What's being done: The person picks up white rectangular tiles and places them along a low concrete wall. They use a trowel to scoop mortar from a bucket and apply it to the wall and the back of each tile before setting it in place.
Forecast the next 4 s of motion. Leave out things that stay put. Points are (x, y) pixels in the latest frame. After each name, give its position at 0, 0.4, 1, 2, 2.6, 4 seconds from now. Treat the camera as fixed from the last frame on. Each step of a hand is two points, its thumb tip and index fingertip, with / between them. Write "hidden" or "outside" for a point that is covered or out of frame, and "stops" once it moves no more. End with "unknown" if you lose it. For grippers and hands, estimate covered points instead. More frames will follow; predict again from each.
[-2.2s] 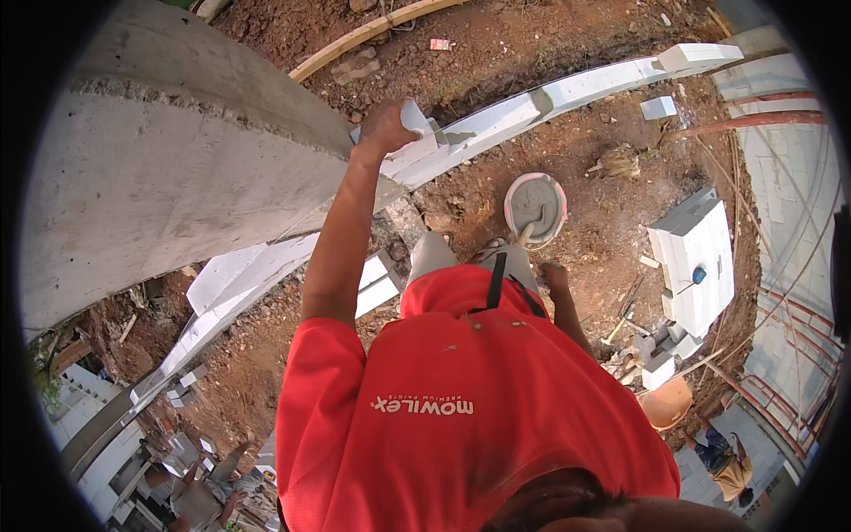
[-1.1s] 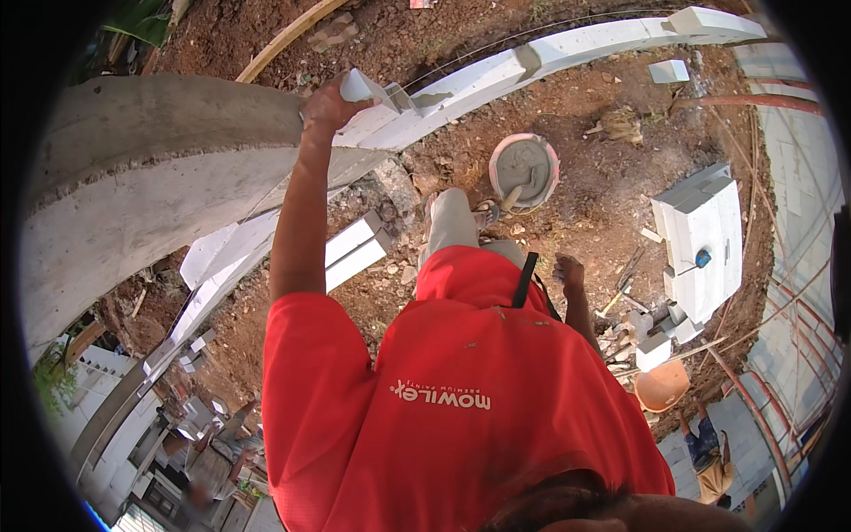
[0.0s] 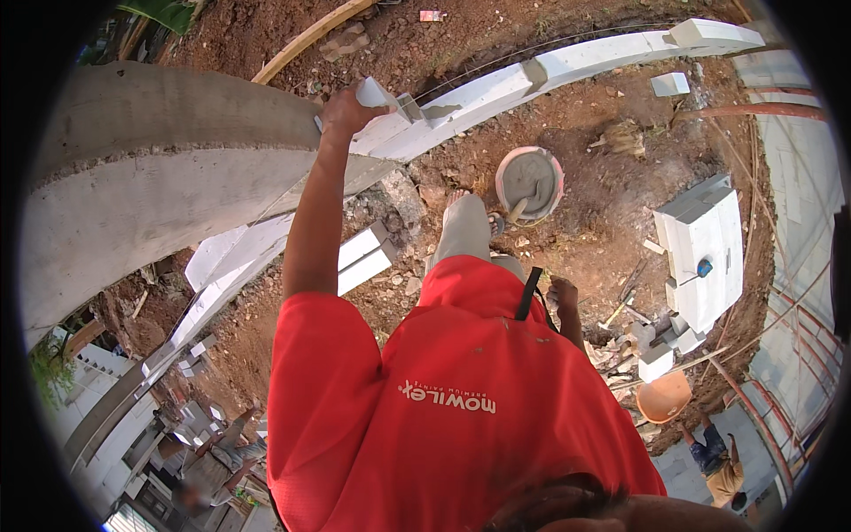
white rectangular block: (374, 97) (372, 100) (372, 103) (377, 111) (374, 114) (366, 115)
left hand: (394, 116)/(358, 83) (393, 115)/(356, 83) (393, 114)/(358, 84) (380, 132)/(372, 81) (371, 135)/(367, 86) (369, 138)/(347, 93)
right hand: (554, 279)/(551, 277) (554, 260)/(551, 256) (552, 273)/(549, 270) (537, 221)/(533, 223) (533, 223)/(531, 220) (548, 203)/(543, 206)

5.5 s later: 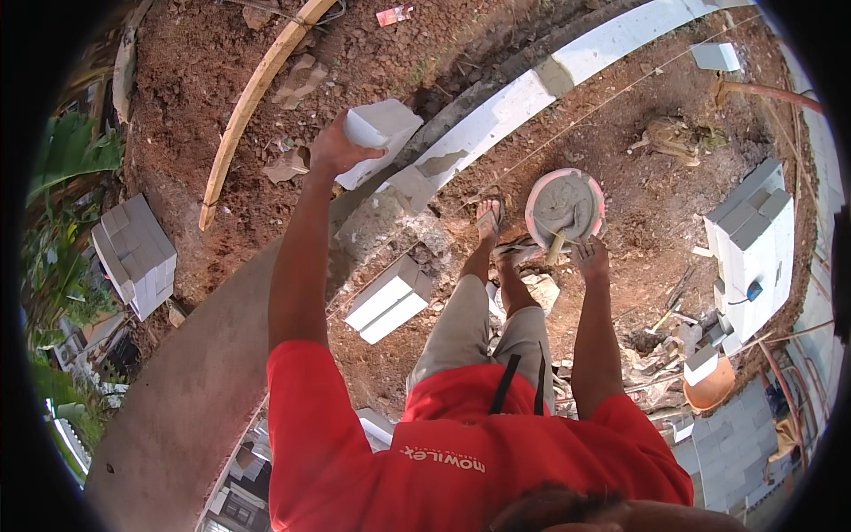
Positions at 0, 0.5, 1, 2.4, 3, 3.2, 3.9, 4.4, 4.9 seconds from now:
white rectangular block: (378, 137) (376, 116) (417, 115) hidden hidden hidden hidden hidden hidden
pink mortar bucket: (565, 210) (565, 210) (565, 210) (570, 217) (625, 283) (648, 281) (732, 175) (747, 135) (740, 113)
wooden-handled trowel: (560, 238) (560, 238) (560, 238) (575, 237) (632, 294) (655, 294) (740, 196) (754, 153) (745, 130)
left hand: (383, 156)/(341, 110) (383, 127)/(333, 97) (321, 252)/(241, 100) (418, 334)/(411, 328) (509, 215)/(499, 212) (561, 164)/(558, 163) (675, 73)/(665, 68) (728, 64)/(718, 48) (715, 68)/(704, 35)
right hand: (593, 236)/(587, 233) (588, 244)/(583, 239) (588, 236)/(581, 234) (588, 238)/(580, 228) (638, 305)/(638, 296) (657, 304)/(656, 295) (741, 207)/(740, 204) (756, 166)/(757, 167) (752, 126)/(745, 119)

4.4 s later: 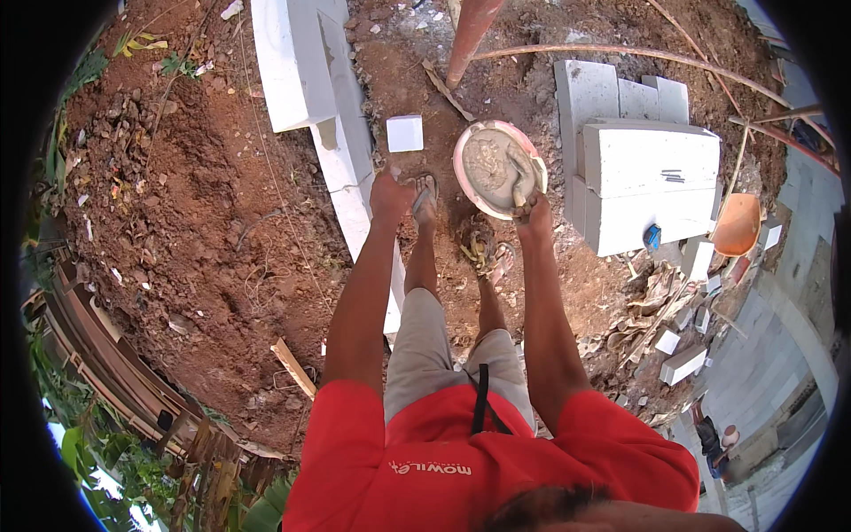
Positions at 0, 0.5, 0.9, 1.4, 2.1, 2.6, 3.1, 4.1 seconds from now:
small white rectangular block: (404, 133) (402, 130) (403, 128) (356, 187) (335, 214) stops
pink mortar bucket: (500, 169) (475, 157) stops
wooden-handled trowel: (521, 180) (490, 189) (497, 186) (525, 185) (539, 228) (437, 152) (370, 157) (422, 140)
left hand: (411, 181)/(392, 173) (422, 142)/(380, 132) (427, 138)/(377, 129) (374, 201)/(326, 198) (352, 226)/(304, 230) (352, 206)/(305, 224) stops
right hand: (535, 187)/(533, 199) (489, 172)/(481, 163) (489, 203)/(509, 195) (521, 215)/(526, 211) (545, 259)/(553, 250) (451, 213)/(457, 201) (388, 165)/(412, 161) (429, 137)/(421, 151)

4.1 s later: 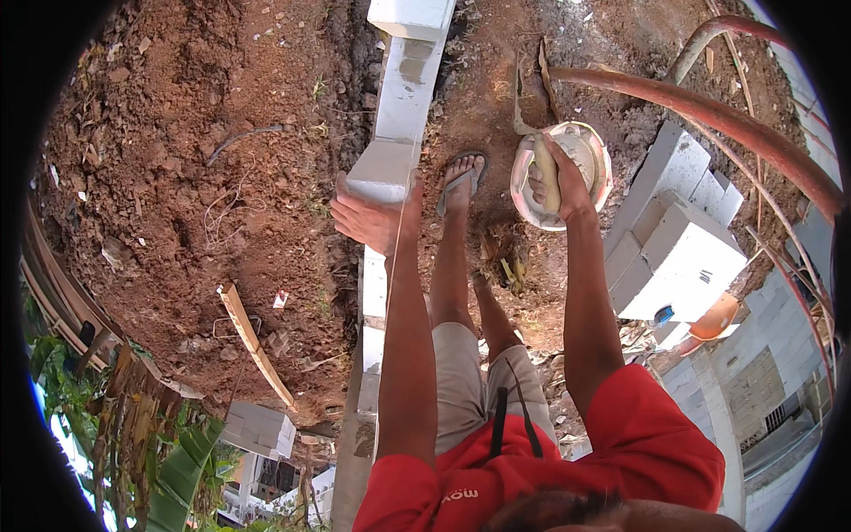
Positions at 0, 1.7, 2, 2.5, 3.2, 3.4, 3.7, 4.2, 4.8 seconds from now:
small white rectangular block: (382, 172) (376, 175) (378, 171) (384, 171) (378, 176) (380, 175) (383, 172) (376, 170) (459, 197)
wooden-handled trowel: (531, 133) (562, 216) (571, 217) (435, 75) (455, 83) (454, 89) (471, 97) (591, 195) (559, 213)
left hand: (416, 173)/(341, 174) (402, 172)/(332, 178) (405, 167)/(331, 172) (415, 172)/(340, 176) (420, 169)/(348, 167) (413, 173)/(341, 174) (416, 174)/(341, 173) (400, 197)/(325, 186) (422, 213)/(412, 194)
right hand: (548, 137)/(524, 145) (565, 231)/(556, 235) (570, 231)/(562, 237) (457, 130)/(474, 123) (496, 149)/(509, 134) (466, 128)/(484, 133) (467, 114)/(475, 135) (592, 229)/(599, 233) (554, 217)/(552, 225)

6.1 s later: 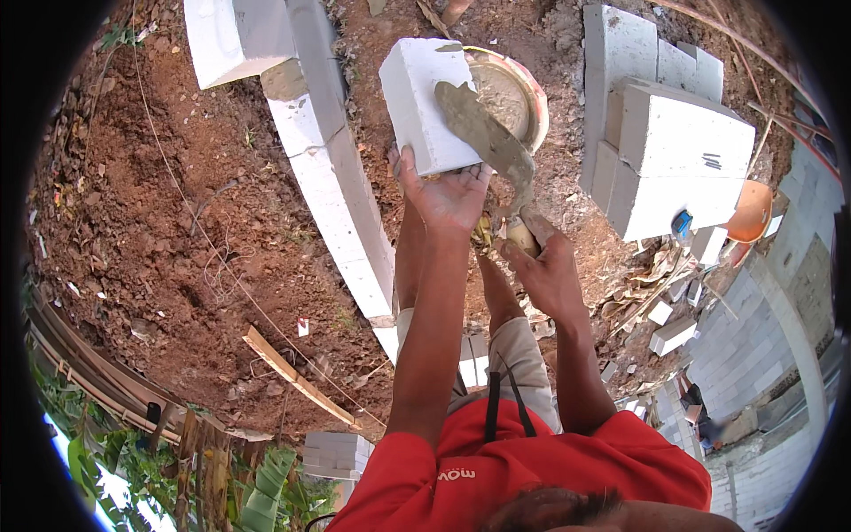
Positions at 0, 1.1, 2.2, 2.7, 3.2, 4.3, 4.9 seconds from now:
small white rectangular block: (429, 106) (454, 144) (375, 139) (284, 121) (277, 94) (255, 94) (252, 95)
wooden-handled trowel: (496, 149) (571, 146) (536, 165) (504, 137) (508, 151) stops
left hand: (403, 150)/(437, 132) (409, 184)/(449, 163) (350, 190)/(387, 158) (261, 157)/(288, 116) (245, 119)/(278, 80) (289, 85)/(219, 118) (268, 84)/(216, 135)
right hand: (510, 248)/(512, 219) (569, 202)/(561, 207) (545, 187)/(555, 212) (497, 157)/(512, 145) (489, 171)/(493, 165) (509, 200)/(507, 196) (515, 219)/(511, 215)

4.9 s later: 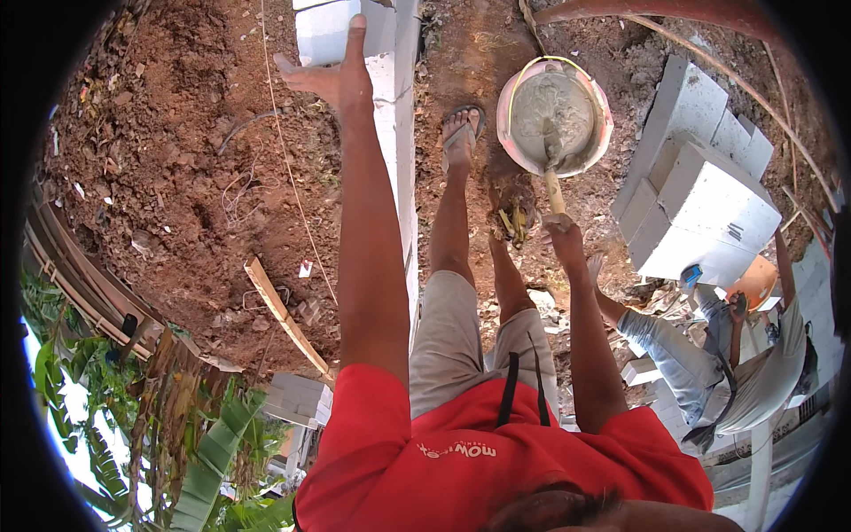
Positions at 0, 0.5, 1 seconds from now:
left hand: (365, 27)/(286, 61) (341, 30)/(344, 41) (348, 28)/(331, 38)
right hand: (548, 223)/(545, 219) (565, 242)/(563, 239) (551, 232)/(549, 227)

